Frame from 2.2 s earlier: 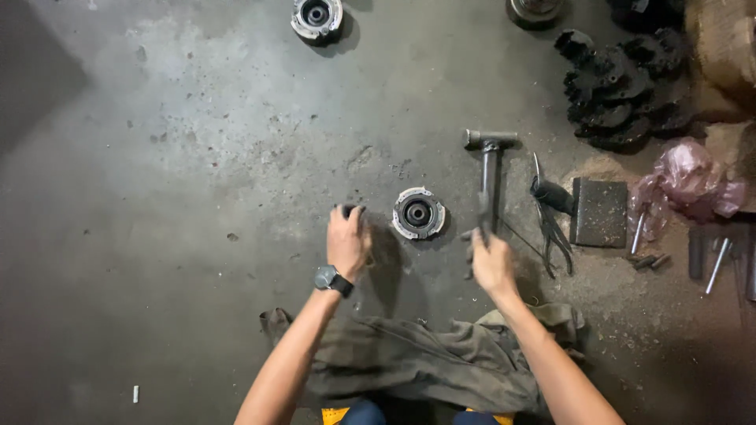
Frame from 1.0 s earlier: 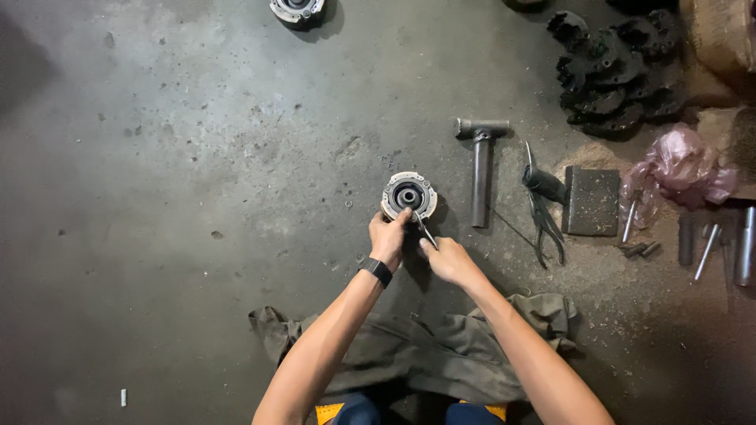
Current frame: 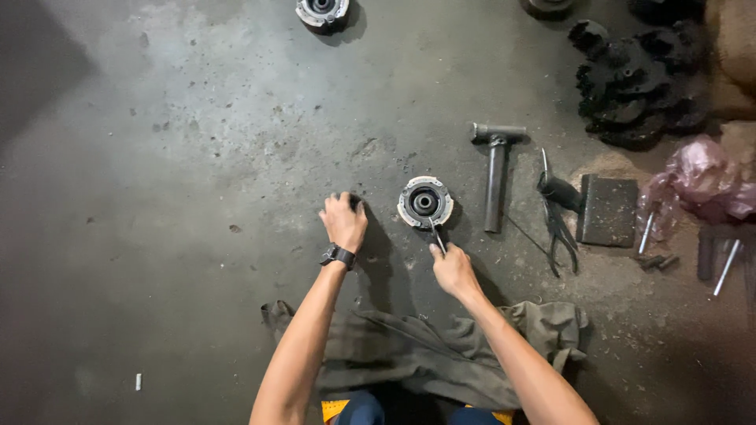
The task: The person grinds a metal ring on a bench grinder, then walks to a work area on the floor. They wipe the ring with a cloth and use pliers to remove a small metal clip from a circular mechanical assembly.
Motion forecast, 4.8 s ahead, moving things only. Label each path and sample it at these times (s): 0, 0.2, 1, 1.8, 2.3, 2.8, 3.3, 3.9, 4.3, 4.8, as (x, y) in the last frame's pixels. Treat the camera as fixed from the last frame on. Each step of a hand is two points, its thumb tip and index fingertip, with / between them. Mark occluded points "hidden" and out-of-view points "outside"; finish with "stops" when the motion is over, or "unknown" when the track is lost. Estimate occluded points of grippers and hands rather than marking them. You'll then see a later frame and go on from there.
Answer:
metal pliers: (438, 238) (437, 237) (438, 237) (438, 238) (438, 236) (477, 230) (450, 223) (451, 240) (441, 226) (425, 218)
left hand: (362, 203)/(352, 198) (383, 209)/(377, 207) (417, 213)/(415, 219) (424, 229)/(425, 215) (415, 233)/(428, 214) (400, 214)/(410, 190) (388, 168)/(389, 157) (384, 166)/(384, 158) (394, 185)/(390, 186) (404, 203)/(404, 198)
right hand: (434, 244)/(443, 251) (434, 245)/(444, 251) (433, 244)/(442, 252) (435, 244)/(441, 249) (435, 245)/(442, 254) (475, 240)/(479, 232) (452, 230)/(444, 235) (451, 239)/(441, 245) (438, 230)/(442, 244) (424, 224)/(428, 232)

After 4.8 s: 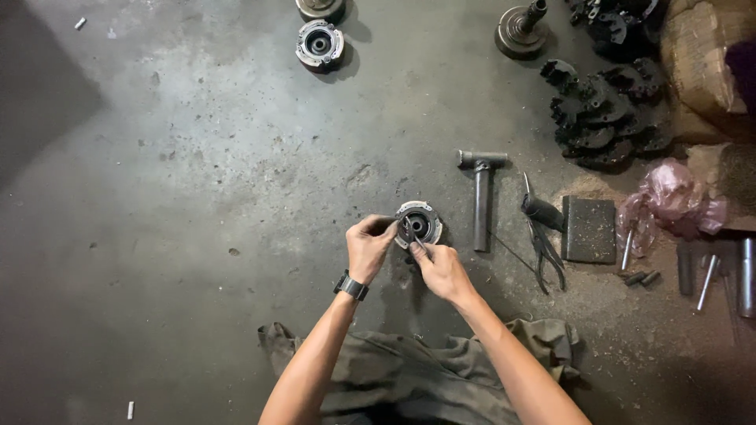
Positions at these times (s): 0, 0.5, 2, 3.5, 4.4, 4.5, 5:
metal pliers: (415, 238) (415, 236) (460, 258) (435, 261) stops
left hand: (394, 225)/(394, 221) (404, 227)/(399, 218) (406, 246)/(406, 246) (416, 235)/(413, 231) (364, 226)/(354, 221) (369, 227)/(363, 223) (396, 248)/(400, 235)
right hand: (413, 244)/(418, 252) (415, 238)/(420, 252) (457, 261)/(456, 269) (428, 275)/(439, 278) stops

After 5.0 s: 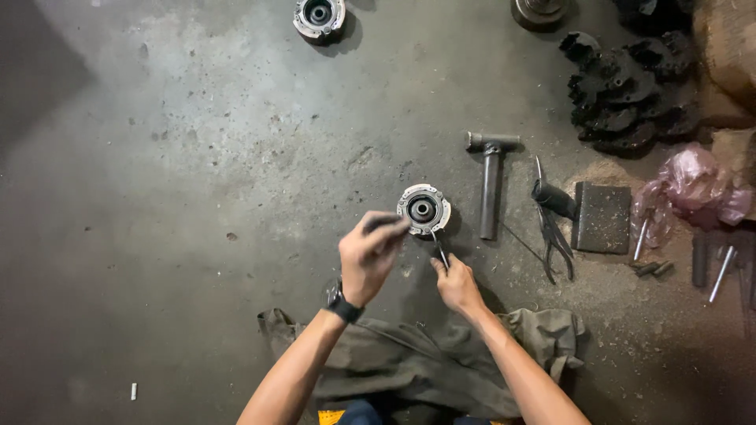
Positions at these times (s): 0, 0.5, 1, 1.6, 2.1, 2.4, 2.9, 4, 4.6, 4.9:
metal pliers: (441, 249) (440, 251) (441, 250) (441, 250) (459, 262) (467, 229) (446, 234) (425, 223) (425, 220) (483, 222)
left hand: (401, 235)/(406, 222) (417, 257)/(422, 241) (422, 224)/(420, 215) (421, 240)/(425, 225) (399, 226)/(408, 206) (396, 181)/(400, 173) (401, 194)/(397, 193) (409, 215)/(405, 209) (410, 215)/(405, 208) (358, 224)/(359, 214)
right hand: (435, 260)/(441, 261) (436, 261)/(441, 263) (438, 261)/(443, 259) (437, 259)/(442, 264) (453, 269)/(450, 269) (459, 234)/(459, 228) (447, 227)/(441, 236) (424, 234)/(428, 244) (428, 229)/(431, 238) (470, 229)/(466, 235)

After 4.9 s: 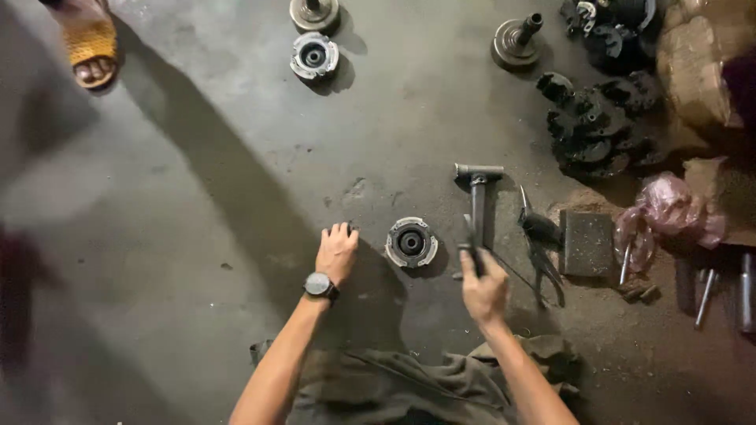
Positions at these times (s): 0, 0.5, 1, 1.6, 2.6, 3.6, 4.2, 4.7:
metal pliers: (472, 246) (459, 269) (442, 278) (442, 274) (438, 273) stops
left hand: (352, 248)/(354, 238) (412, 264)/(424, 217) (413, 266)/(410, 215) (413, 264)/(412, 217) (355, 236)/(349, 231) (400, 249)/(403, 239) (413, 252)/(412, 249) (419, 261)/(417, 251)
right hand: (460, 253)/(457, 258) (459, 277)/(456, 287) (440, 288)/(448, 299) (436, 289)/(446, 284) (437, 284)/(443, 284) stops

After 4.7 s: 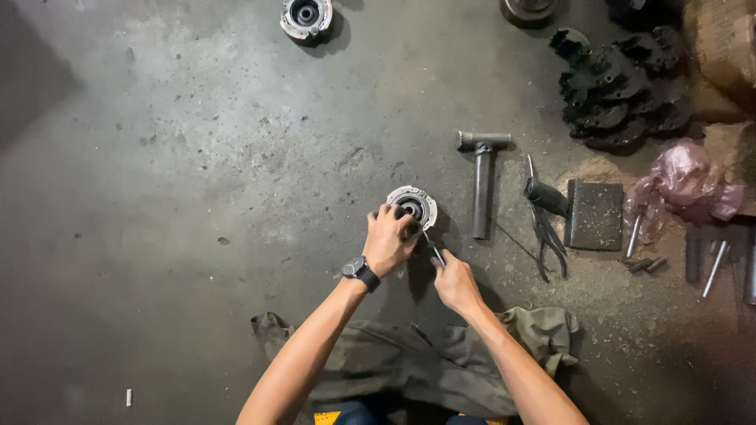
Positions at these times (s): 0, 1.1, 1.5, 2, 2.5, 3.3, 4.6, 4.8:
metal pliers: (433, 248) (440, 254) (438, 253) (439, 254) (433, 248) (436, 252) (450, 251) (448, 251)
left hand: (418, 235)/(416, 224) (397, 249)/(408, 233) (396, 249)/(407, 232) (397, 249)/(407, 234) (399, 251)/(408, 234) (399, 253)/(410, 236) (400, 248)/(407, 197) (398, 242)/(402, 221)
right hand: (436, 259)/(440, 261) (440, 244)/(442, 255) (437, 243)/(441, 255) (435, 243)/(440, 253) (437, 250)/(444, 262) (444, 244)/(451, 246) (450, 245)/(457, 255) (445, 241)/(462, 244)

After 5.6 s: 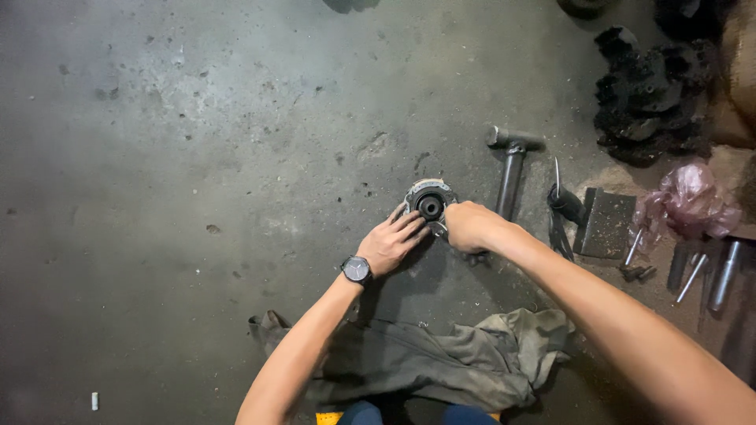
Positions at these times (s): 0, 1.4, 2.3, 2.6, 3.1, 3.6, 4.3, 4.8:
metal pliers: (444, 233) (487, 260) (458, 234) (455, 231) (450, 227) (450, 226) (452, 231) (443, 217)
left hand: (412, 245)/(428, 228) (420, 227)/(449, 184) (415, 240)/(430, 221) (415, 240)/(430, 222) (415, 240)/(431, 222) (416, 242)/(433, 222) (416, 242)/(432, 223) (376, 245)/(382, 220)
right hand: (463, 235)/(463, 231) (487, 255)/(487, 266) (457, 228)/(471, 224) (459, 227)/(464, 221) (461, 223)/(466, 219) (469, 226)/(473, 224) (464, 231)/(472, 229) (455, 233)/(459, 229)

